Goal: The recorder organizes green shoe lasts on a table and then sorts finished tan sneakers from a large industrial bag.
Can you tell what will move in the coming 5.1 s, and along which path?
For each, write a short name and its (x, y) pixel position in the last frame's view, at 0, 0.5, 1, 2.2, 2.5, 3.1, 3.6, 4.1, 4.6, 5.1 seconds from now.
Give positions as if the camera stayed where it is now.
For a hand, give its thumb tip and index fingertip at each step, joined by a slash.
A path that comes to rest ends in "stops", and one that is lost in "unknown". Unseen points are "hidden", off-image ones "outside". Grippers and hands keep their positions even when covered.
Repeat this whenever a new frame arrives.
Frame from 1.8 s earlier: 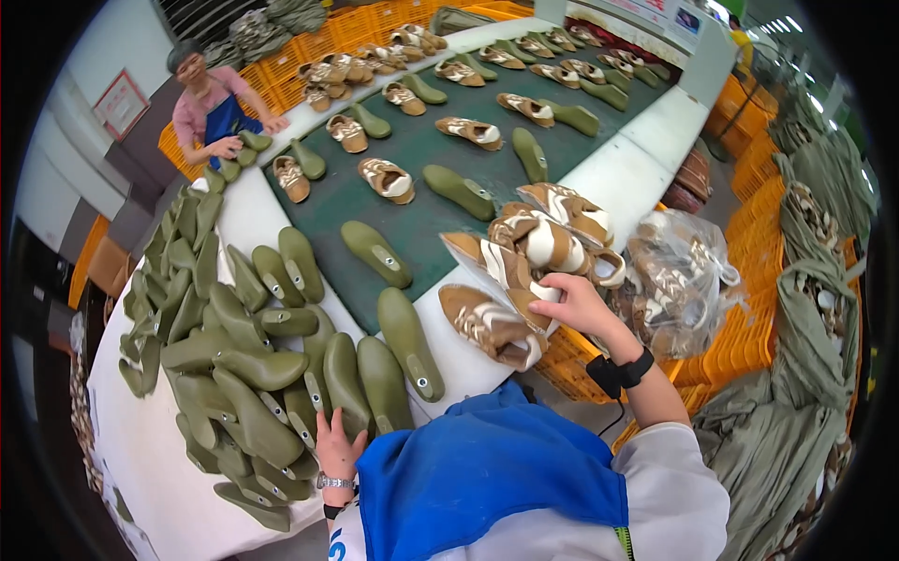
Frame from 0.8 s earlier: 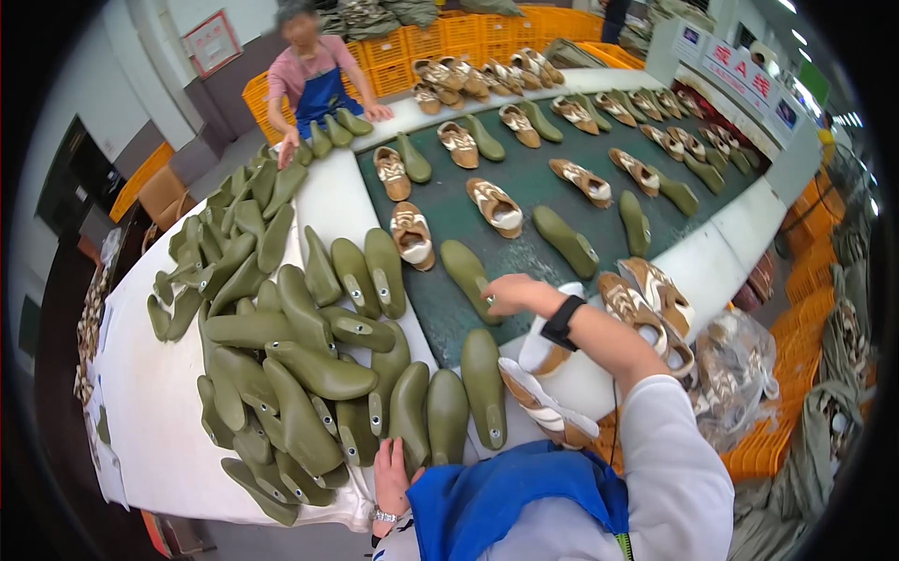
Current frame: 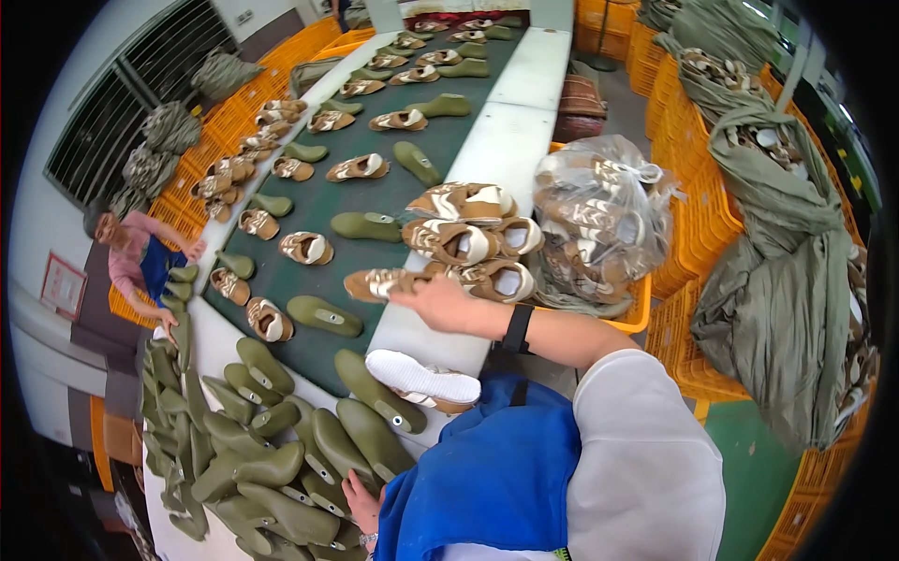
tan sneaker with white stripes: (389, 286) (437, 314) stops
tan sneaker with white stripes: (423, 381) (406, 379) (410, 359) (403, 355) stops
green shoe last: (378, 390) (378, 390) (378, 390) (374, 384) (376, 386) (374, 383) (374, 382) (352, 367) (306, 346) (249, 339)
left hand: (386, 488)/(347, 470) (385, 438)/(360, 409) (389, 483)/(361, 461) (421, 467)/(378, 452) (417, 470)/(375, 458) (407, 481)/(378, 461) (408, 477)/(380, 458) (413, 477)/(382, 459) stops
right hand: (419, 304)/(394, 291) (448, 422)/(406, 401) (447, 364)/(430, 342) (416, 427)/(395, 411) (422, 416)/(409, 408) (423, 415)/(407, 409) (423, 412)/(409, 408) (346, 350)/(347, 349) (331, 365)/(328, 361) (245, 330)/(246, 331)

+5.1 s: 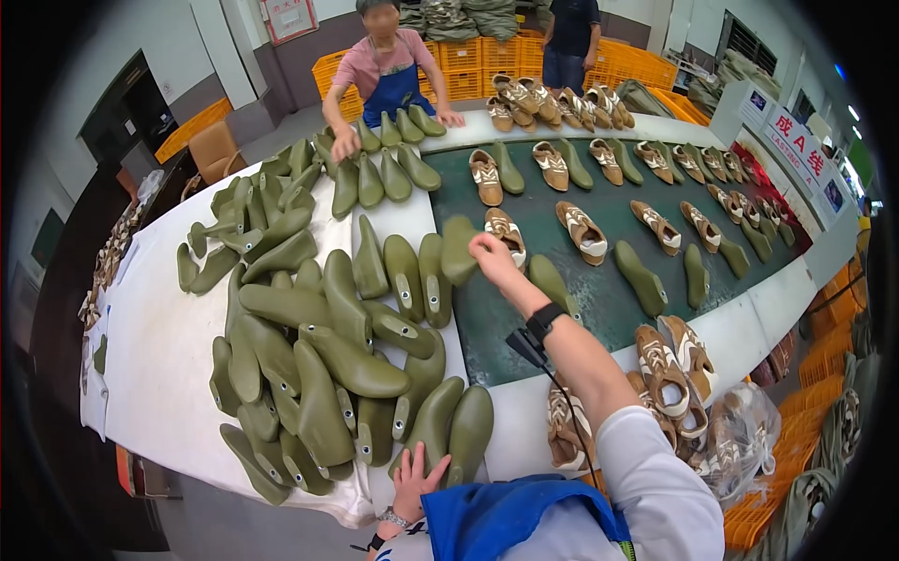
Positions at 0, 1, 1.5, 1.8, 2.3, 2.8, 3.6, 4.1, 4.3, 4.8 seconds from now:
tan sneaker with white stripes: (567, 425) (567, 425) (567, 425) (567, 425) (572, 410) (536, 471) (500, 433) (518, 391) (518, 379) (489, 309)
green shoe last: (458, 250) (399, 207) (399, 207) (399, 207) hidden hidden hidden hidden hidden hidden
green shoe last: (435, 280) (435, 280) (473, 281) (485, 314) (516, 353) stops
left hand: (450, 489)/(448, 459) (448, 486)/(444, 455) (445, 489)/(442, 460) (443, 485)/(441, 452) (433, 493)/(432, 457) (469, 441)/(455, 402) (396, 437)/(411, 434) (461, 475)/(441, 445) stops
right hand: (473, 246)/(470, 246) (490, 301)/(493, 281) (474, 315)/(474, 287) (489, 349)/(483, 317) (559, 469)/(558, 458) (598, 474)/(576, 478) (582, 393)/(567, 414) (567, 382)/(546, 386) (567, 370)/(545, 376) (491, 334)/(492, 320)

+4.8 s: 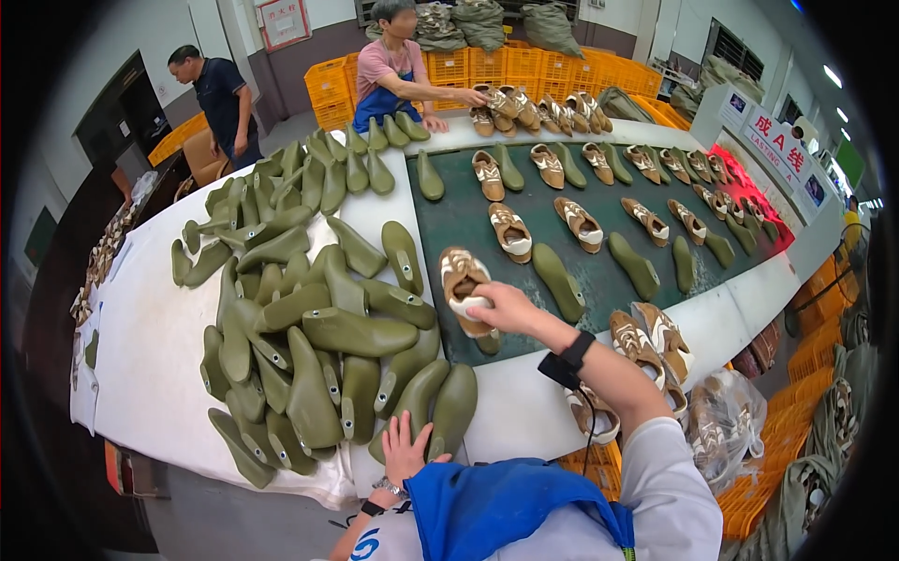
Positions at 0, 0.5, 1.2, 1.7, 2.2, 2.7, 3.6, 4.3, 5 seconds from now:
tan sneaker with white stripes: (466, 290) (430, 255) (441, 251) (439, 243) (435, 249) (437, 252) (437, 252) (437, 252) hidden
green shoe last: (486, 338) (486, 338) (486, 338) (486, 338) (486, 338) (497, 289) (485, 311) (485, 311) hidden
left hand: (449, 457)/(428, 427) (431, 465)/(421, 438) (437, 465)/(427, 440) unknown
right hand: (469, 314)/(470, 302) (442, 276)/(441, 268) (444, 280)/(440, 272) (443, 271)/(438, 260) (442, 272)/(438, 265) (491, 320)/(494, 300) (477, 391)/(465, 366) outside outside

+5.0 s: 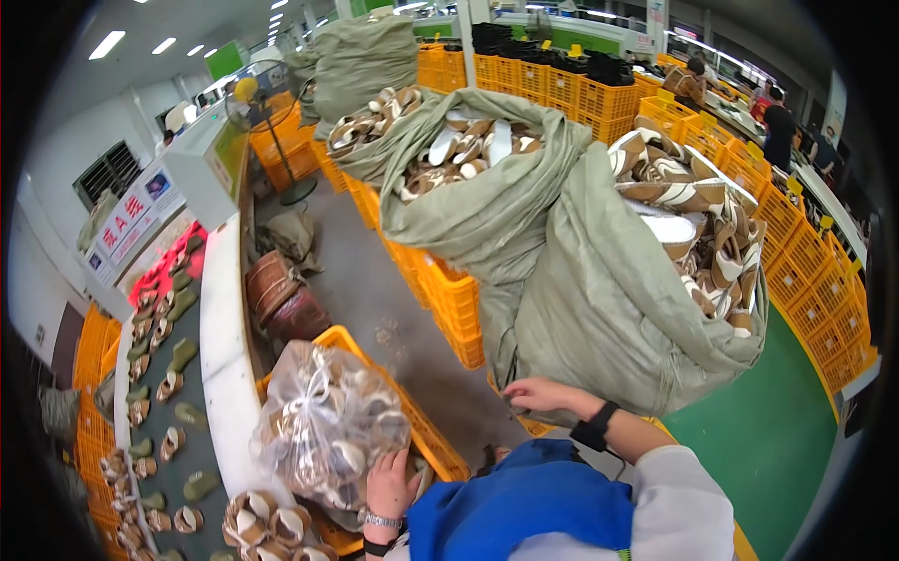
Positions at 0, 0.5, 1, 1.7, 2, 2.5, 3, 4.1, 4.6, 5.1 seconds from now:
tan sneaker with white stripes: hidden hidden (431, 170) (439, 166) (430, 169) (420, 137) (433, 156) (414, 133) (434, 141) (436, 135)
tan sneaker with white stripes: hidden hidden hidden hidden hidden hidden (449, 201) (471, 168) (484, 143) (458, 166)
left hand: (421, 476)/(405, 451) (466, 273)/(470, 243) (465, 239)/(468, 221) (443, 213)/(444, 193) (416, 189)/(417, 185) (410, 157)/(428, 161) (437, 171)/(445, 175) (419, 167)/(442, 167) (432, 161)/(439, 161) (435, 169)/(442, 171)
right hand: (513, 403)/(505, 394) (555, 375)/(548, 365) (465, 207)/(463, 199) (499, 230)/(499, 229) (500, 229)/(499, 227) (456, 185)/(459, 164) (449, 198)/(466, 197) (466, 174)/(477, 171) (452, 177)/(457, 167) (430, 189)/(431, 181)

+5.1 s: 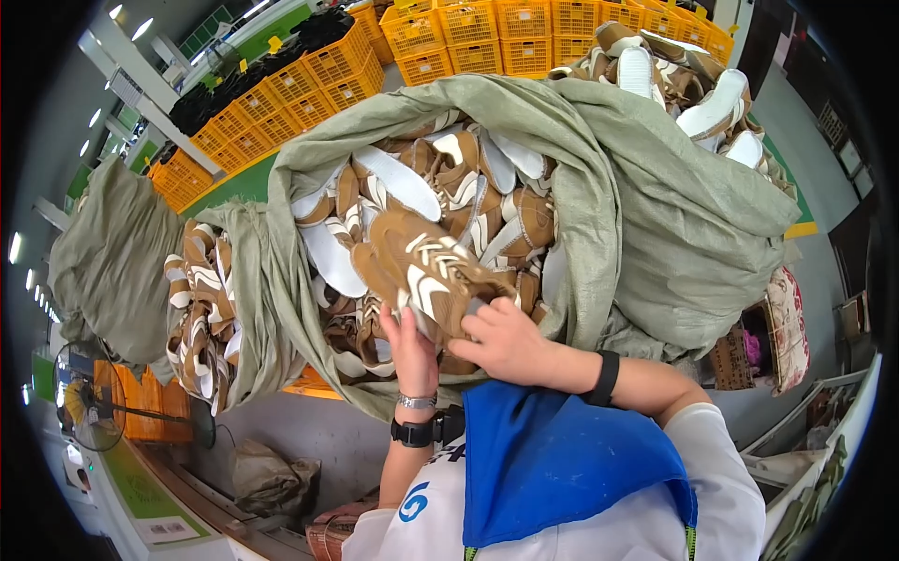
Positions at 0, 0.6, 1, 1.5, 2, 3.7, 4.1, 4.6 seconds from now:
tan sneaker with white stripes: (438, 273) (390, 300) (373, 311) (380, 328) (382, 346) (366, 372) stops
tan sneaker with white stripes: (518, 154) (518, 154) (518, 154) (518, 154) (522, 136) (406, 319) stops
tan sneaker with white stripes: hidden hidden hidden hidden hidden hidden (535, 189) (440, 228)
left hand: (405, 311)/(398, 297) (377, 310)/(372, 295) (354, 324)/(350, 308) (361, 342)/(354, 325) (367, 363)/(358, 346) (339, 391)/(348, 371) stops
right hand: (471, 350)/(460, 342) (478, 336)/(461, 324) (517, 284)/(518, 265) (534, 232)/(521, 217) (542, 161)/(543, 135) (539, 247)/(523, 225) (541, 228)/(530, 210) (514, 121)/(499, 127)

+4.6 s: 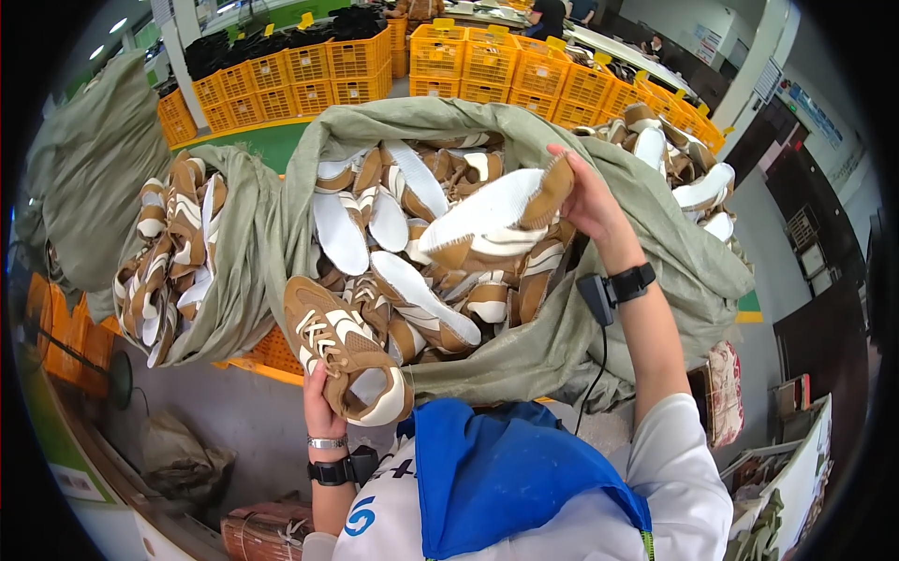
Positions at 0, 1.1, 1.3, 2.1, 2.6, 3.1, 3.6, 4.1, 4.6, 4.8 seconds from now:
tan sneaker with white stripes: hidden (365, 330) (366, 331) (344, 345) (359, 325) (407, 318) (346, 315) (304, 337) (333, 323) (362, 310)
tan sneaker with white stripes: (346, 351) (332, 355) (333, 357) (315, 371) (328, 358) (438, 356) (313, 333) (274, 367) (302, 345) (325, 327)
tan sneaker with white stripes: (494, 217) (463, 272) (466, 269) (432, 301) stops
tan sneaker with white stripes: hidden hidden hidden (522, 172) (570, 160) (434, 399) (286, 342) (239, 395) (261, 375) (284, 350)
tan sneaker with white stripes: hidden hidden hidden (482, 198) (482, 198) (482, 198) (482, 198) (473, 205) (492, 178) (468, 296)
left hand: (319, 364)/(324, 345) (303, 364)/(332, 346) (305, 366)/(340, 347) (289, 382)/(308, 364) (298, 357)/(320, 349) (394, 412)/(392, 365) (315, 353)/(323, 330) (294, 396)/(302, 373) (305, 312)/(315, 294) (312, 364)/(321, 344)
right hand: (569, 156)/(551, 157) (472, 244)/(457, 245) (472, 241)/(455, 242) (531, 173)/(535, 178) (624, 161)/(615, 164) (447, 307)/(450, 301) (497, 215)/(497, 216) (474, 182)/(481, 166) (533, 235)/(545, 224) (505, 327)/(512, 316)

